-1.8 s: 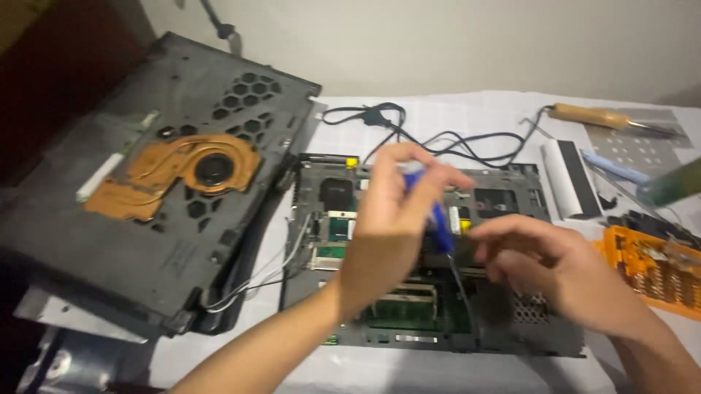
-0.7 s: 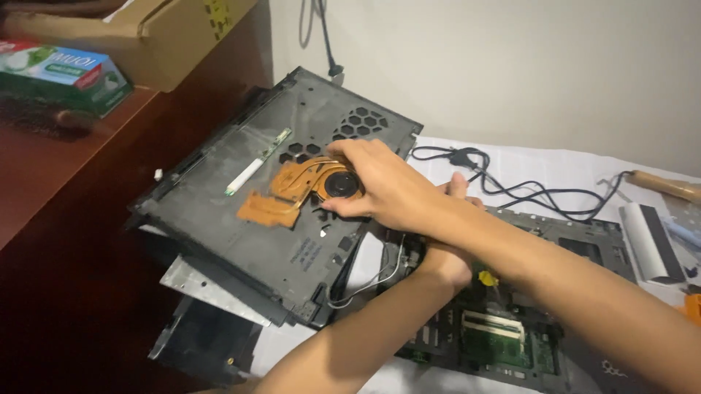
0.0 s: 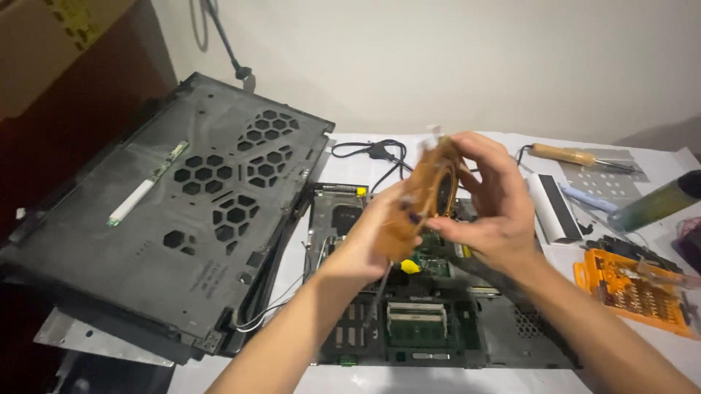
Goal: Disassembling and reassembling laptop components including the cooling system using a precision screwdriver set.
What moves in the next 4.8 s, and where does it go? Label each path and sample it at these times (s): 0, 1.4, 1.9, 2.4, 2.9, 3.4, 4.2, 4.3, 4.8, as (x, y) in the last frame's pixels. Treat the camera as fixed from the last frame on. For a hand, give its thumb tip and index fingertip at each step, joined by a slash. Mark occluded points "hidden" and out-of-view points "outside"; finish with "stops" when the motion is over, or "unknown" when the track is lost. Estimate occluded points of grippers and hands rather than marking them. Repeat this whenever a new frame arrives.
copper heatsink with cooling fan: (424, 195) (381, 207) (374, 211) (371, 220) (382, 231) (379, 225) (405, 218) (406, 211) (386, 210)
blue-handled screwdriver: (382, 285) hidden hidden (289, 304) (260, 253) (256, 259) (382, 219) (382, 221) (348, 216)
thin white and black antenna wires: (274, 304) (242, 325) (320, 263) (315, 315) (326, 293) stops
left hand: (419, 222)/(433, 186) (333, 211)/(323, 186) (316, 285)/(303, 266) (303, 311)/(285, 291) (371, 232)/(366, 200) (346, 237)/(361, 185) (428, 212)/(416, 162) (424, 207)/(406, 169) (376, 218)/(389, 187)
right hand: (429, 225)/(461, 143) (422, 241)/(414, 237) (410, 246)/(399, 243) (408, 247)/(397, 252) (420, 253)/(404, 246) (418, 249)/(400, 241) (435, 220)/(400, 215) (440, 248)/(391, 239) (410, 239)/(397, 238)

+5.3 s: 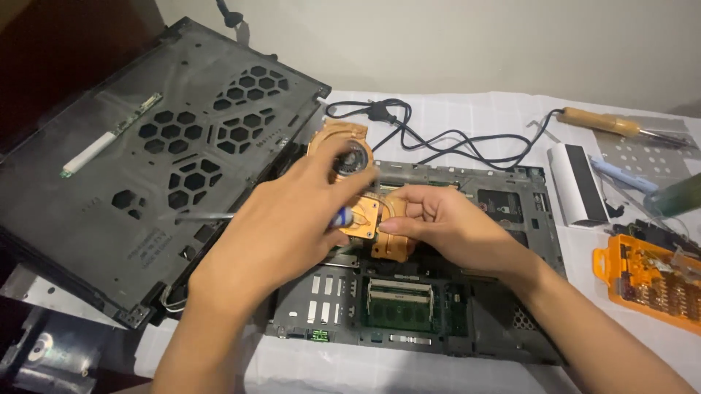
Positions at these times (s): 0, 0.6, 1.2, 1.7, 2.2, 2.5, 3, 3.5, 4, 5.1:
copper heatsink with cooling fan: (364, 197) (350, 199) (358, 187) (334, 218) (342, 209) (345, 200) (338, 201) (339, 201) (341, 201) (347, 203)
blue-handled screwdriver: (337, 218) (244, 335) (273, 332) (287, 312) (241, 331) (277, 246) (259, 311) (286, 214) (288, 211) (291, 211)
thin white and black antenna wires: (173, 304) (161, 304) (286, 372) (283, 373) (272, 352) (278, 323) outside (276, 338) stops
left hand: (334, 239)/(364, 181) (293, 325)/(254, 311) (285, 338)/(273, 323) (276, 317)/(279, 303) (256, 332)/(275, 312) (294, 256)/(289, 233) (287, 304)/(283, 296) (299, 218)/(290, 212) (293, 218)/(293, 211) (291, 223)/(302, 208)
right hand: (380, 222)/(378, 226) (380, 227)/(369, 219) (384, 219)/(374, 210) (366, 246)/(370, 253) (374, 235)/(358, 226) (371, 226)/(361, 219) (364, 226)/(357, 220) (363, 227)/(357, 213) (374, 230)/(366, 213) (381, 228)/(373, 213)

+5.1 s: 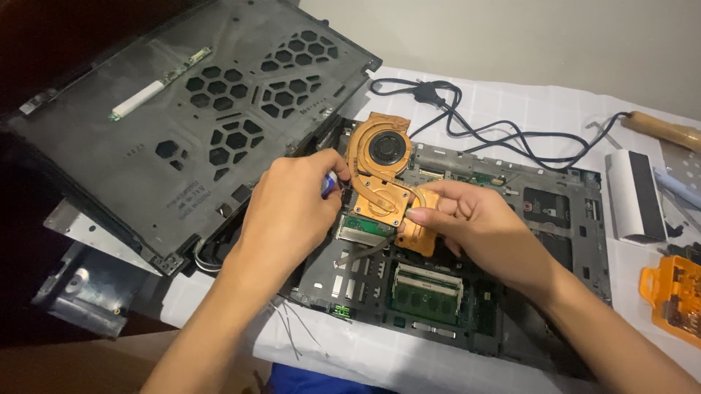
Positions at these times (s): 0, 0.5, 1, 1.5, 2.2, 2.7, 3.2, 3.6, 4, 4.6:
blue-handled screwdriver: (329, 184) (331, 186) (334, 183) hidden hidden hidden hidden hidden hidden (366, 177)
grey wrapped laptop cable: (364, 253) (364, 253) (364, 253) (364, 253) (364, 253) (364, 253) (364, 253) (364, 253) (407, 258) (401, 220)
left hand: (327, 196)/(340, 182) (329, 193)/(340, 180) (317, 190)/(339, 166) (303, 189)/(330, 165) (360, 213)/(412, 182) (366, 217)/(390, 175) (369, 217)/(378, 189) (380, 211)/(383, 185) (381, 213)/(378, 190) (365, 202)/(378, 186)
right hand: (420, 214)/(411, 197) (420, 214)/(413, 199) (413, 211)/(403, 208) (415, 212)/(405, 210) (410, 210)/(401, 202) (420, 208)/(422, 176) (414, 238)/(413, 189) (410, 268)/(430, 250) (431, 272)/(443, 262) (447, 240)/(420, 216)

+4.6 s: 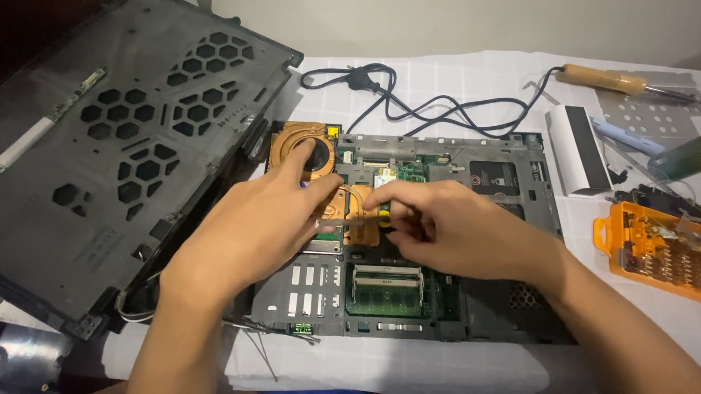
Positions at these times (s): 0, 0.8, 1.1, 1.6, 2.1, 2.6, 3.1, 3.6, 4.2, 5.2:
copper heatsink with cooling fan: (334, 190) (338, 192) (335, 193) (333, 195) (325, 196) (326, 198) (324, 187) (317, 187) (329, 190) (333, 185)
blue-handled screwdriver: (305, 184) (314, 190) (312, 190) (307, 195) hidden hidden hidden (264, 187) (188, 268) (293, 169)
grey wrapped laptop cable: (350, 222) (358, 264) (353, 254) (357, 259) (347, 232) (341, 229) (341, 229) (341, 229) (341, 229) (346, 220)
left hand: (308, 211)/(321, 191) (304, 220)/(333, 197) (338, 230)/(336, 197) (332, 231)/(335, 190) (320, 241)/(275, 183) (312, 237)/(272, 193) (312, 230)/(285, 178) (303, 218)/(278, 177) (342, 193)/(315, 139) (323, 153)/(285, 125)
right hand: (398, 235)/(366, 216) (374, 259)/(357, 209) (380, 262)/(359, 206) (378, 270)/(350, 200) (379, 236)/(359, 197) (381, 268)/(341, 194) (384, 249)/(346, 187) (375, 250)/(339, 184) (373, 226)/(333, 189) (364, 213)/(360, 175)

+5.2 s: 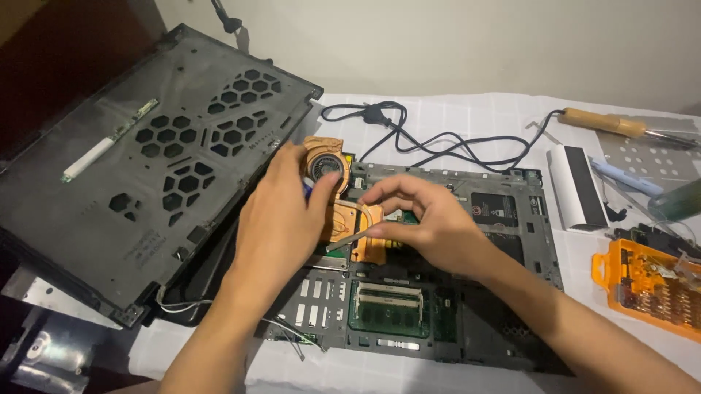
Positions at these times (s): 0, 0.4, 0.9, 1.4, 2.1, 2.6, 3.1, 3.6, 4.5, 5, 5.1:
copper heatsink with cooling fan: (341, 206) (342, 215) (340, 215) (341, 217) (340, 213) (341, 213) (339, 215) (343, 201) (320, 202) (298, 202) (298, 202)
blue-handled screwdriver: (307, 190) (309, 193) (318, 196) (317, 201) (313, 198) (320, 211) (328, 225) (336, 239) hidden hidden hidden
grey wrapped laptop cable: (350, 239) (358, 215) (346, 245) stops
left hand: (334, 178)/(303, 152) (331, 195)/(312, 163) (329, 197)/(311, 172) (340, 196)/(313, 171) (330, 191)/(305, 181) (337, 199)/(317, 195) (328, 212)/(318, 203) (360, 242)/(364, 218) (341, 238)/(347, 228) (316, 240)/(317, 235) (315, 242)/(316, 237)
right hand: (367, 233)/(366, 199) (366, 247)/(357, 204) (375, 270)/(349, 226) (376, 270)/(342, 233) (370, 261)/(349, 236) (365, 263)/(350, 233) (366, 268)/(358, 250) (408, 275)/(409, 256) (659, 265)/(645, 259) (660, 267)/(649, 268) (658, 275)/(650, 279)

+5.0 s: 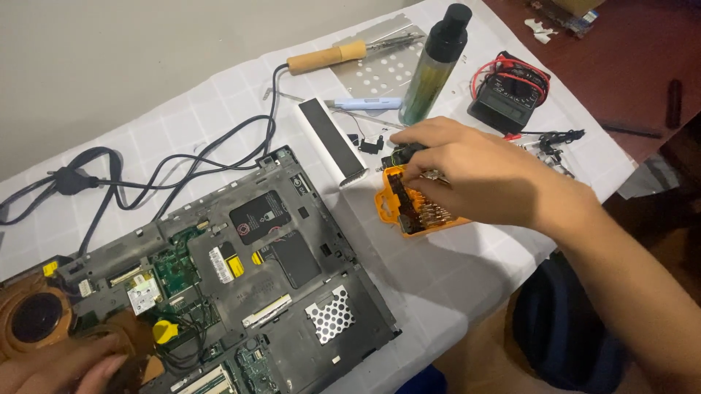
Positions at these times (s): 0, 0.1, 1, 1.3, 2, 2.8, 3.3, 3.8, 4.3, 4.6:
copper heatsink with cooling fan: (74, 326) (75, 326) (70, 328) (68, 332) (73, 346) (73, 346) (73, 346) (73, 346) hidden hidden
blue-handled screwdriver: hidden hidden outside outside outside outside outside outside (172, 359) (197, 339)
left hand: (120, 358)/(126, 346) (122, 360)/(127, 348) (117, 360)/(118, 339) (119, 364)/(114, 343) outside unknown
right hand: (414, 186)/(414, 186) (417, 194)/(418, 196) (428, 187)/(425, 203) (432, 185)/(416, 190) (303, 257)/(303, 272) (70, 342)/(92, 344) (39, 369)/(48, 358) (221, 253)/(274, 282) (428, 194)/(430, 191) (418, 194)/(416, 191)

